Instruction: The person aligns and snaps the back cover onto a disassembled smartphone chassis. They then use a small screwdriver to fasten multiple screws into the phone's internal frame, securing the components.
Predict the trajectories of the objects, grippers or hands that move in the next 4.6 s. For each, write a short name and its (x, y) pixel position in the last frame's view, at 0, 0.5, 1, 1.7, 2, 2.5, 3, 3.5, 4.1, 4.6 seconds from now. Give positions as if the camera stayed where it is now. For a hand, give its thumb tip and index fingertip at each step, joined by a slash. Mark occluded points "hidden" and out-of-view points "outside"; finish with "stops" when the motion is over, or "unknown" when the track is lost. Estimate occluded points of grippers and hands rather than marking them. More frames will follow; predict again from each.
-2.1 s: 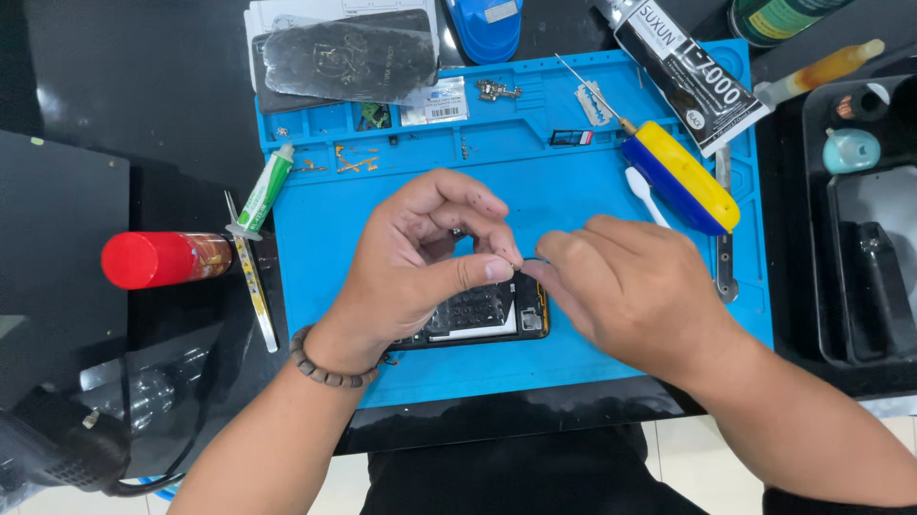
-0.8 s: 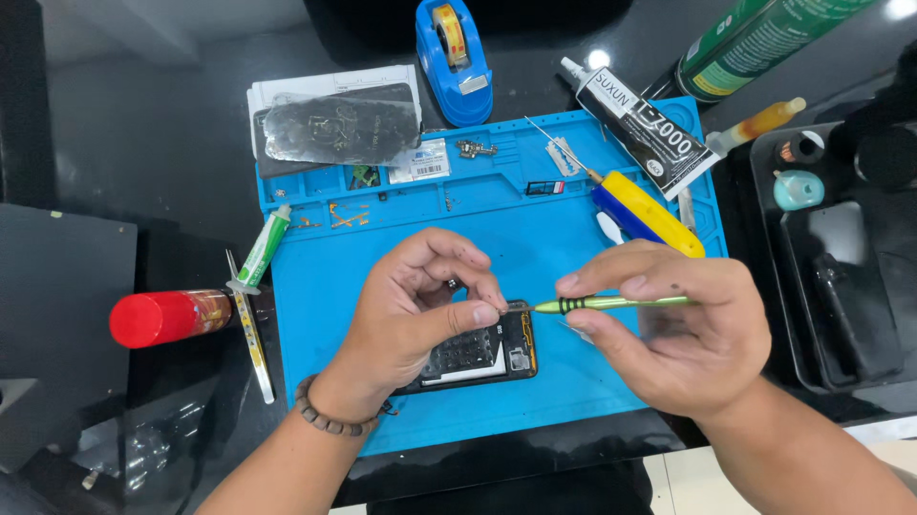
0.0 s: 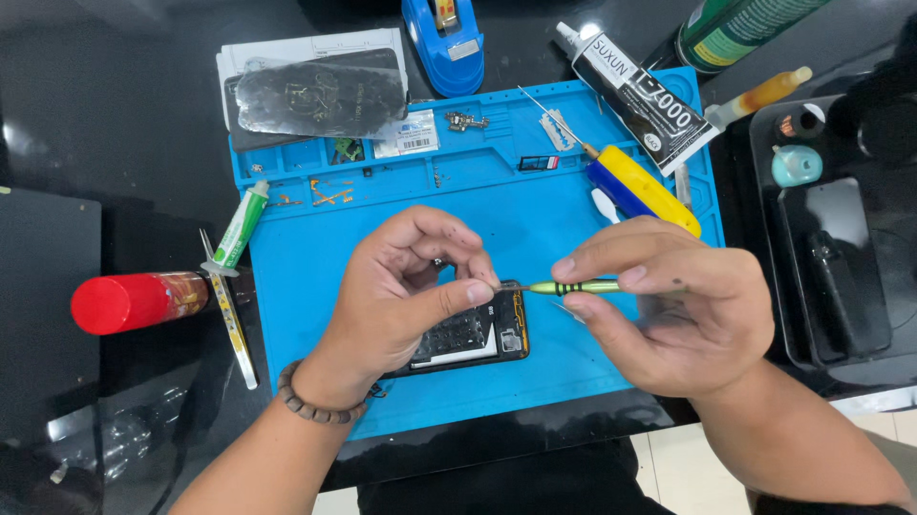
green precision screwdriver: (590, 288) (586, 286) (554, 293) (540, 299) (530, 305) (515, 313) (536, 312) (530, 313) (523, 314) hidden
left hand: (489, 287)/(480, 246) (488, 284)/(477, 247) (518, 311)/(530, 284) (505, 319)/(537, 276) (498, 319)/(535, 270) (437, 206)/(433, 187) (418, 169)/(435, 186) (429, 175)/(448, 179) (469, 260)/(469, 229) (476, 265)/(474, 236)
right hand: (570, 301)/(630, 280) (564, 304)/(621, 283) (531, 305)/(534, 287) (525, 310)/(533, 299) (515, 314)/(553, 318) (515, 331)/(506, 295) (514, 321)/(529, 295) (530, 317)/(535, 328) (509, 335)/(519, 304) (506, 315)/(548, 321)

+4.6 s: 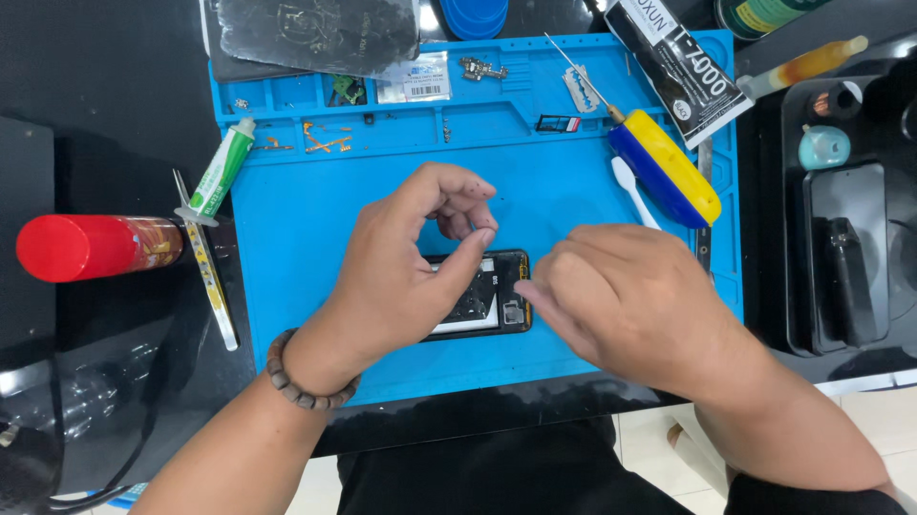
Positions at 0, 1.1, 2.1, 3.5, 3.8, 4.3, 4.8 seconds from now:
green precision screwdriver: hidden (650, 237) (622, 243) (614, 243) (589, 284) (583, 298) (576, 306)
left hand: (492, 230)/(492, 198) (504, 238)/(485, 196) (503, 241)/(486, 203) (522, 258)/(501, 181) (466, 219)/(460, 166) (473, 214)/(473, 174) (480, 218)/(486, 192)
right hand: (519, 287)/(566, 296) (594, 256)/(679, 218) (575, 265)/(646, 228) (561, 253)/(628, 223) (551, 299)/(567, 268) (550, 314)/(563, 284) (547, 319)/(557, 297)

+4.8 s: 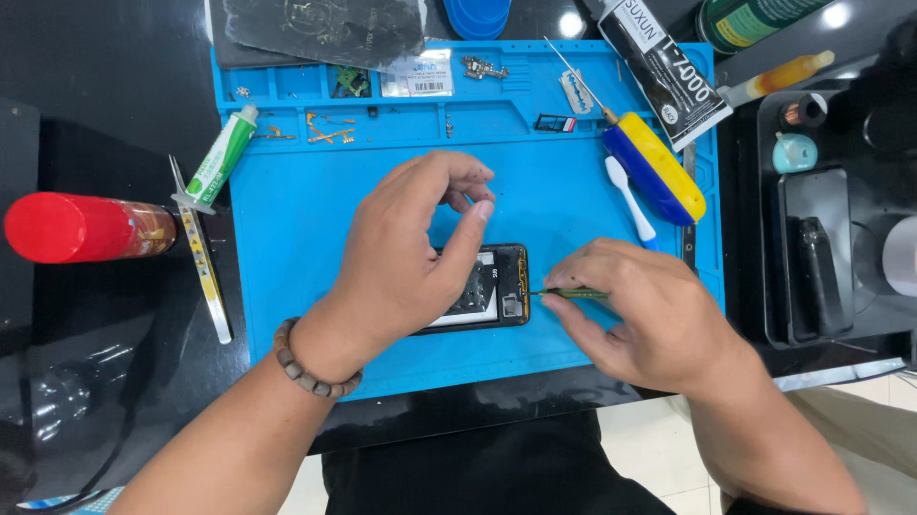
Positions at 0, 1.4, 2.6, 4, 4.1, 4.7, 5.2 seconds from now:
green precision screwdriver: (576, 293) hidden (560, 306) (561, 303) (561, 303) (565, 293) (610, 283)
left hand: (487, 205)/(492, 181) (446, 169)/(447, 166) (434, 104)/(446, 109) (445, 135)/(488, 115) (458, 143)/(493, 130) (506, 225)/(517, 194) (510, 246)/(497, 203)
right hand: (547, 307)/(559, 283) (531, 305)/(572, 312) (543, 322)/(563, 298) (529, 308)/(560, 314) (526, 312)/(565, 294) (530, 304)/(566, 281) (562, 291)/(602, 273)

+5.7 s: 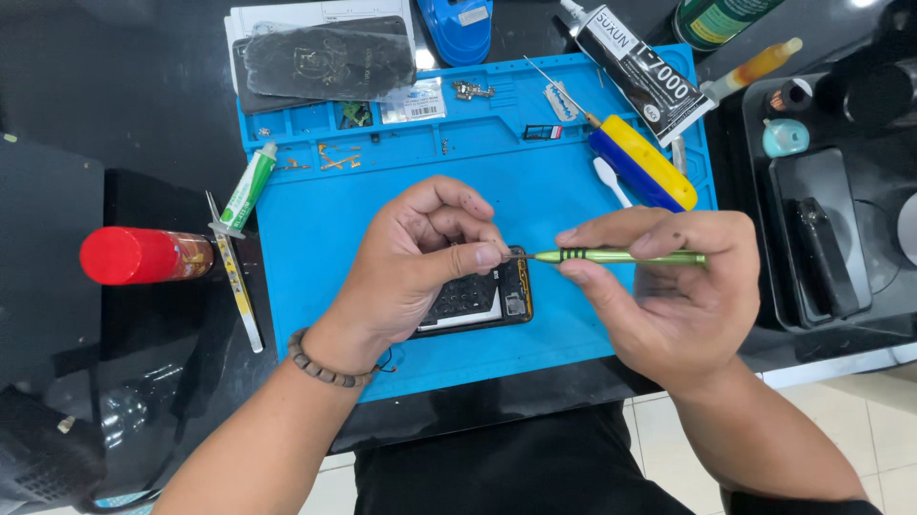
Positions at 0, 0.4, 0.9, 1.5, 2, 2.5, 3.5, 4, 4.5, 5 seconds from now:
green precision screwdriver: (613, 256) (587, 267) (610, 261) (584, 310) (575, 310) (553, 316) (550, 324) (548, 322) (542, 316) (539, 316)
left hand: (499, 252)/(489, 216) (507, 250)/(492, 221) (517, 252)/(518, 228) (477, 213)/(487, 202) (479, 215)/(490, 207) (484, 220)/(490, 210) (432, 122)/(440, 149) (469, 145)/(464, 158) (488, 233)/(509, 204) (507, 248)/(519, 223)
right hand: (567, 268)/(651, 249) (556, 283)/(613, 286) (570, 276)/(636, 263) (559, 329)/(573, 296) (551, 331)/(577, 309) (536, 335)/(572, 322) (544, 339)/(573, 346) (549, 335)/(558, 333) (527, 347)/(551, 309) (525, 335)/(554, 321)

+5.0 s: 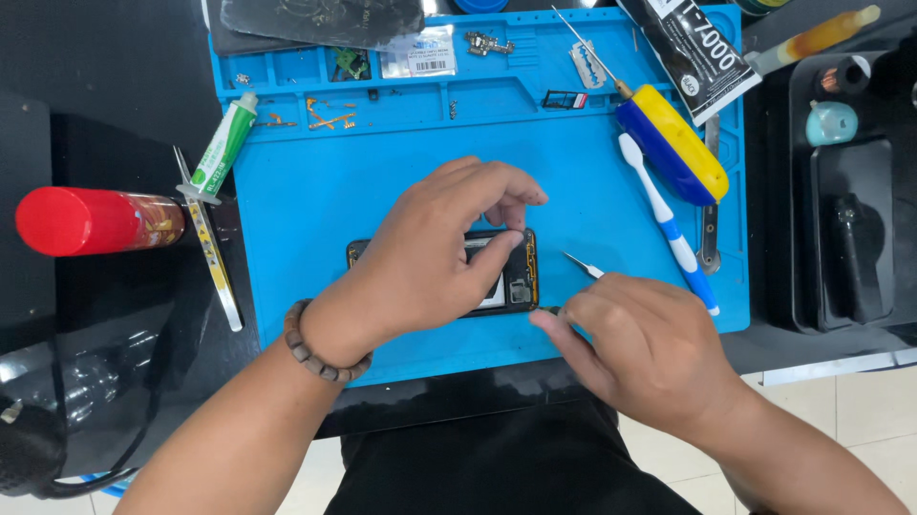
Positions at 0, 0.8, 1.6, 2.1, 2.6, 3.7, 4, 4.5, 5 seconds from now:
green precision screwdriver: (553, 312) (554, 311) (674, 267) (653, 267) (634, 254) (593, 270) (587, 271) (551, 283) hidden
left hand: (524, 235)/(541, 208) (537, 229)/(543, 198) (551, 249)/(552, 204) (552, 241)/(551, 202) (547, 251)/(565, 228) (520, 210)/(523, 183) (517, 208)/(519, 186) (502, 194)/(500, 174) (448, 101)/(443, 99)
right hand: (535, 331)/(570, 320) (540, 326)/(561, 319) (624, 274)/(721, 261) (604, 275)/(684, 270) (594, 261)/(666, 257) (562, 286)/(597, 269) (556, 286)/(591, 270) (529, 305)/(553, 270) (529, 297)/(567, 288)

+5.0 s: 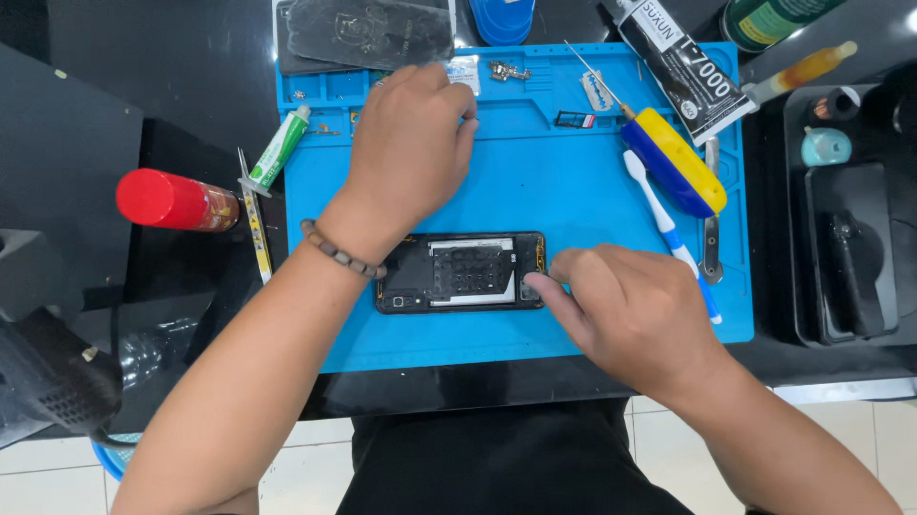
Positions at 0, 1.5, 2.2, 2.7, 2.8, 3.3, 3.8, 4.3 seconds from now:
green precision screwdriver: hidden (654, 215) (630, 227) (619, 222) (626, 220) (589, 233) (576, 236) (541, 244)
left hand: (470, 118)/(465, 116) (523, 204)/(510, 170) (522, 209)/(509, 181) (526, 204)/(516, 169) (531, 209)/(525, 170) (478, 163)/(488, 146) (487, 171)/(491, 152) (488, 173)/(497, 162)
right hand: (532, 285)/(565, 276) (616, 217)/(694, 192) (591, 236)/(668, 217) (577, 227)/(646, 223) (586, 220)/(658, 215) (558, 244)/(591, 211) (548, 249)/(573, 213) (542, 255)/(539, 232)

